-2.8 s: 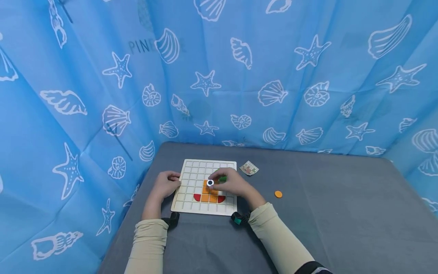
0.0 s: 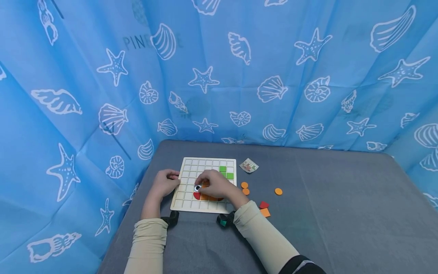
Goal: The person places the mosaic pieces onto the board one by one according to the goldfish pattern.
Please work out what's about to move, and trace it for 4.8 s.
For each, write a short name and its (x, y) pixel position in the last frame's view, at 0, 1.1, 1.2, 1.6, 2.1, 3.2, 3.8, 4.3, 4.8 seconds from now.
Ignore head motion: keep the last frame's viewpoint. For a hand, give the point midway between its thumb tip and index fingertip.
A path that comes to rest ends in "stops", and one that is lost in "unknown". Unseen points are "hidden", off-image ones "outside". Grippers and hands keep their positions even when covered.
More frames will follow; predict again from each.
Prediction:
right hand: (200, 188) (229, 177) (238, 176) (265, 185) (271, 207) (272, 215) (272, 215) (272, 215) (270, 212)

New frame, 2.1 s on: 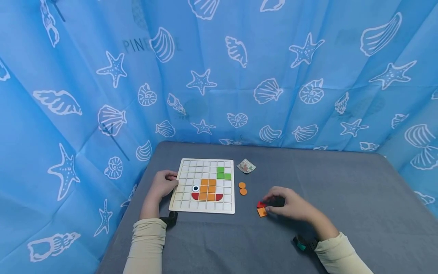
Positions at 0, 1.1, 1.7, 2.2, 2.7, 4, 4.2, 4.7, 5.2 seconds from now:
orange square tile: (262, 212) (263, 212) (263, 212) (263, 212) (261, 209) (199, 179) stops
right hand: (268, 205) (269, 214) (269, 214) (269, 214) (267, 211) (203, 182) stops

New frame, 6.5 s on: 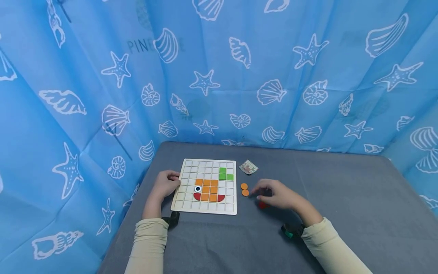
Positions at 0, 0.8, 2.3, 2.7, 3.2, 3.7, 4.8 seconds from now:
red quarter-circle tile: (262, 204) (262, 204) (234, 189) (213, 175) (205, 172) (201, 174) (200, 176)
right hand: (258, 196) (264, 206) (238, 191) (217, 179) (208, 175) (204, 176) (209, 171)

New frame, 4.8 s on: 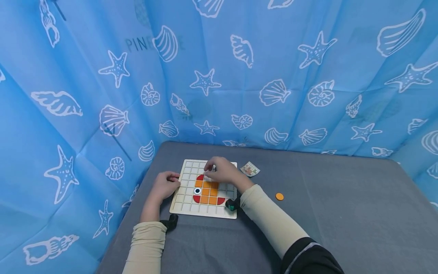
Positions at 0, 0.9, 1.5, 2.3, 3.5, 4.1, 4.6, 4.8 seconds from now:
orange round tile: (279, 196) (279, 196) (280, 196) (280, 198) (245, 189) (193, 195) (188, 197) (189, 198)
right hand: (209, 173) (277, 189) (283, 198) (284, 200) (249, 191) (196, 196) (191, 199) (190, 200)

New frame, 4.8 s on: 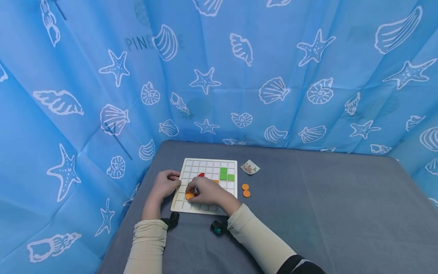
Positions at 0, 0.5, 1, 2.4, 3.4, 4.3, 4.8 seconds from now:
orange round tile: (246, 193) (246, 193) (246, 193) (247, 194) (246, 195) (240, 190) (211, 186)
right hand: (191, 198) (192, 198) (191, 198) (254, 194) (252, 196) (245, 192) (216, 188)

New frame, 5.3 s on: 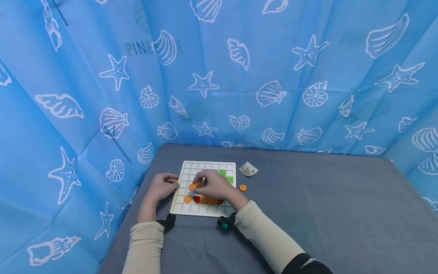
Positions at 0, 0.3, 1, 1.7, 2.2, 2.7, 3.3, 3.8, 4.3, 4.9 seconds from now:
orange round tile: (192, 186) (187, 188) (184, 190) stops
right hand: (197, 189) (191, 190) (189, 191) (187, 192) (187, 192) (187, 192) (213, 180) (243, 183) (247, 188) (247, 189)

